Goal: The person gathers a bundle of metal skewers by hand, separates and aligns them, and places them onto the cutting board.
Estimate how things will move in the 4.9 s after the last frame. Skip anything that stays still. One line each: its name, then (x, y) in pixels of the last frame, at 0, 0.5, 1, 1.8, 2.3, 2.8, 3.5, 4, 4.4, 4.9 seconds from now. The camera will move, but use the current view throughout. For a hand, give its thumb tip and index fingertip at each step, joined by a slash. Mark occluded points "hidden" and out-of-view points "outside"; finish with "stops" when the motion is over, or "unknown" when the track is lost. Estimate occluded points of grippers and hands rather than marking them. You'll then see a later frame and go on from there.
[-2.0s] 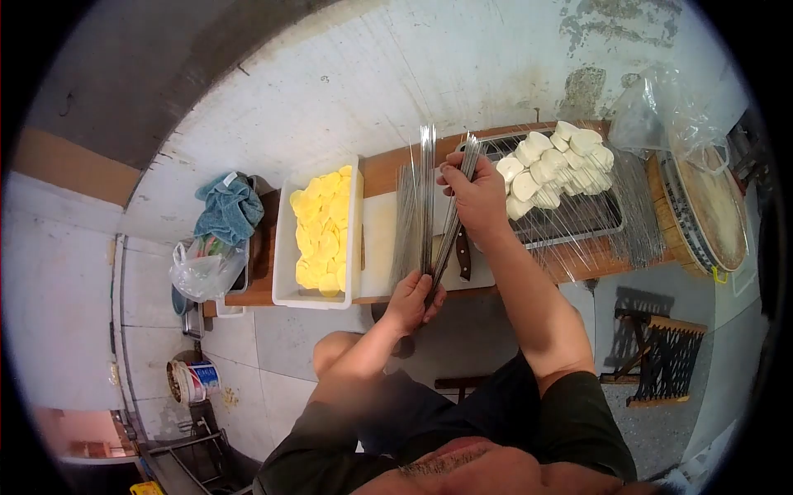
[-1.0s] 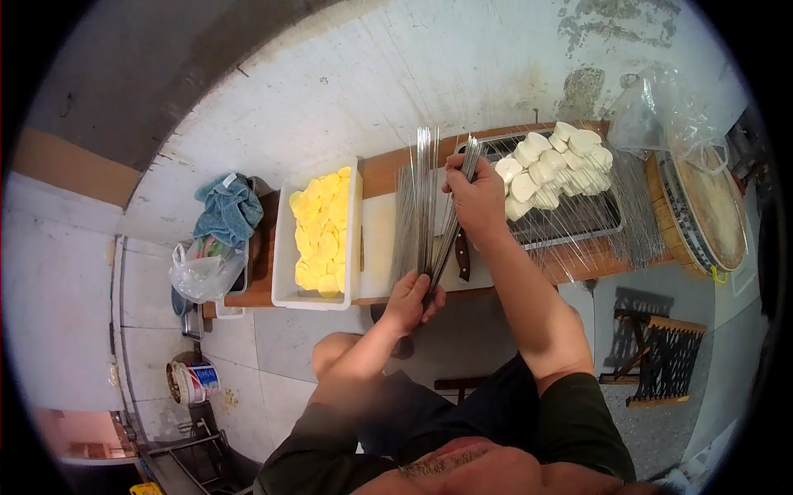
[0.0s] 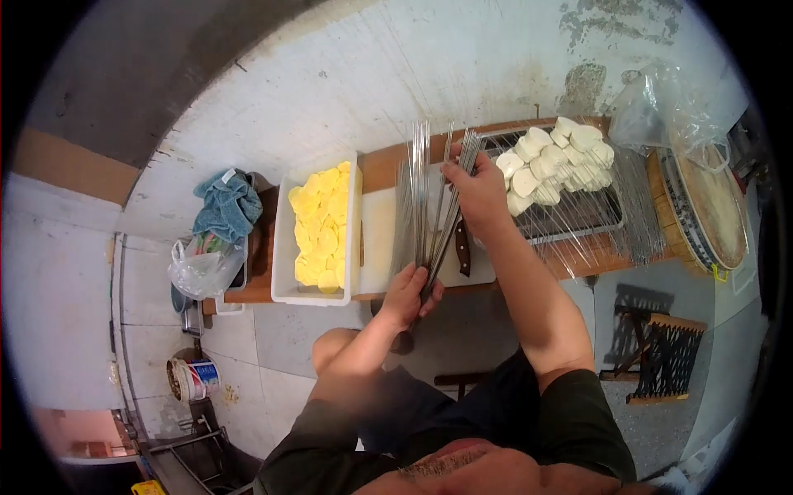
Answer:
left hand: (422, 265)/(431, 273) (423, 258)/(432, 267) (422, 266)/(433, 265) (422, 264)/(433, 267) (423, 265)/(434, 259) (423, 265)/(434, 259) (424, 266)/(434, 257) (425, 267)/(438, 263) (423, 265)/(435, 271) (421, 263)/(436, 262)

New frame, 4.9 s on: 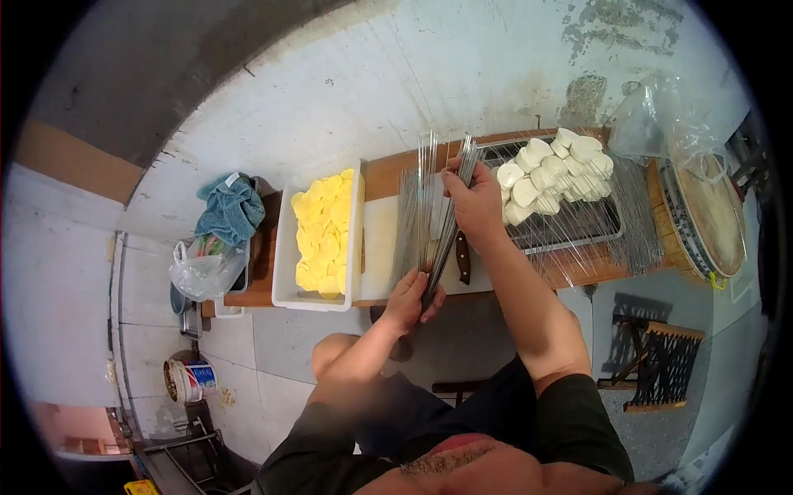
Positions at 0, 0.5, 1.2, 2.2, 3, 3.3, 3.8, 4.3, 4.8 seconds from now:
bundle of metal skewers: (444, 226) (441, 225) (443, 227) (442, 229) (443, 231) (444, 231) (445, 233) (447, 235) (433, 270)
left hand: (422, 269)/(437, 269) (422, 271)/(437, 277) (426, 272)/(439, 272) (430, 274)/(437, 282) (432, 276)/(439, 284) (428, 276)/(440, 284) (431, 275)/(440, 282) (426, 273)/(444, 275) (424, 297)/(442, 306)
right hand: (449, 175)/(448, 169) (442, 176)/(443, 162) (446, 176)/(447, 168) (440, 177)/(442, 169) (438, 181)/(442, 163) (441, 181)/(443, 162) (439, 180)/(444, 168) (449, 179)/(450, 170) (434, 194)/(434, 207)

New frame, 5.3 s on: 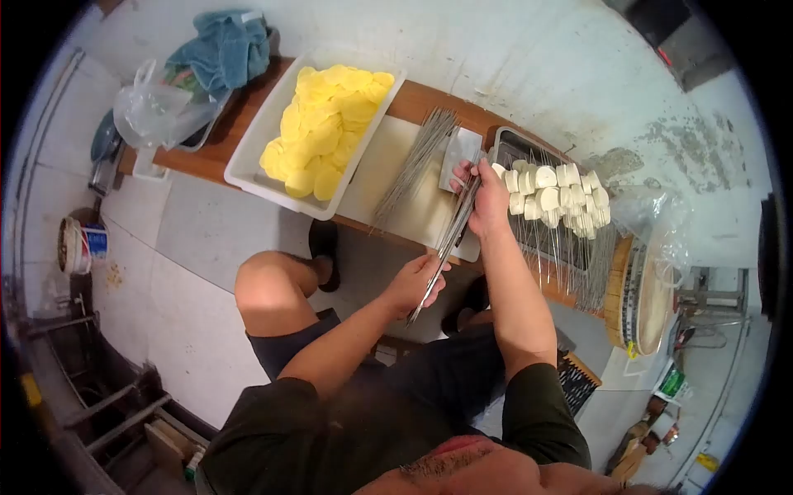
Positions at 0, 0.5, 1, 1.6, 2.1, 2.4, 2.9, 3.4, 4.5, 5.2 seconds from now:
bundle of metal skewers: (454, 231) (418, 226) (395, 206) (401, 215) (405, 216) (404, 214) (375, 209) (383, 207) (416, 182) (439, 164)
left hand: (437, 257)/(447, 271) (406, 242)/(420, 255) (387, 221)/(402, 231) (387, 222)/(406, 232) (388, 218)/(406, 229) (391, 220)/(401, 230) (392, 225)/(399, 233) (388, 226)/(402, 228) (413, 221)/(406, 229) (422, 199)/(404, 183)
right hand: (484, 161)/(474, 169) (426, 155)/(424, 167) (389, 137)/(393, 148) (397, 141)/(395, 151) (406, 142)/(406, 149) (411, 140)/(410, 148) (401, 81)/(406, 91) (384, 260)/(371, 243) (475, 254)/(483, 240) (505, 270)/(514, 255)

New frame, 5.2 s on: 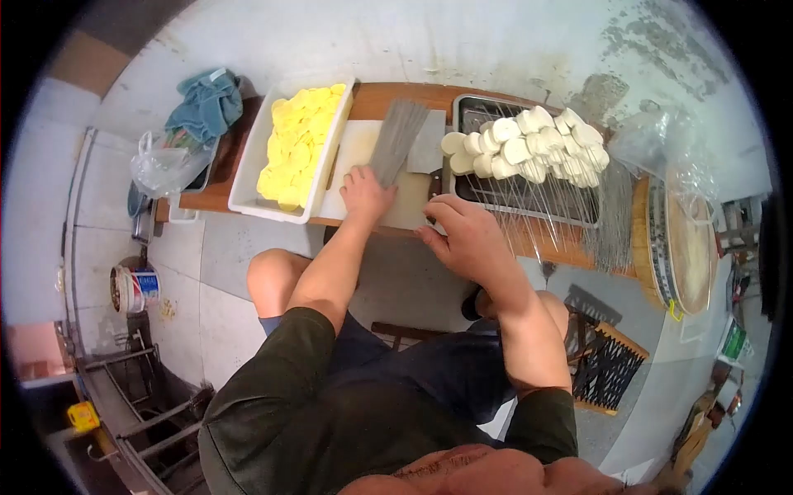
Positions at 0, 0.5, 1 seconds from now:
left hand: (388, 186)/(368, 176) (387, 186)/(366, 170) (372, 193)/(357, 181)
right hand: (428, 229)/(432, 211) (670, 263)/(667, 265) (605, 244)/(614, 241)

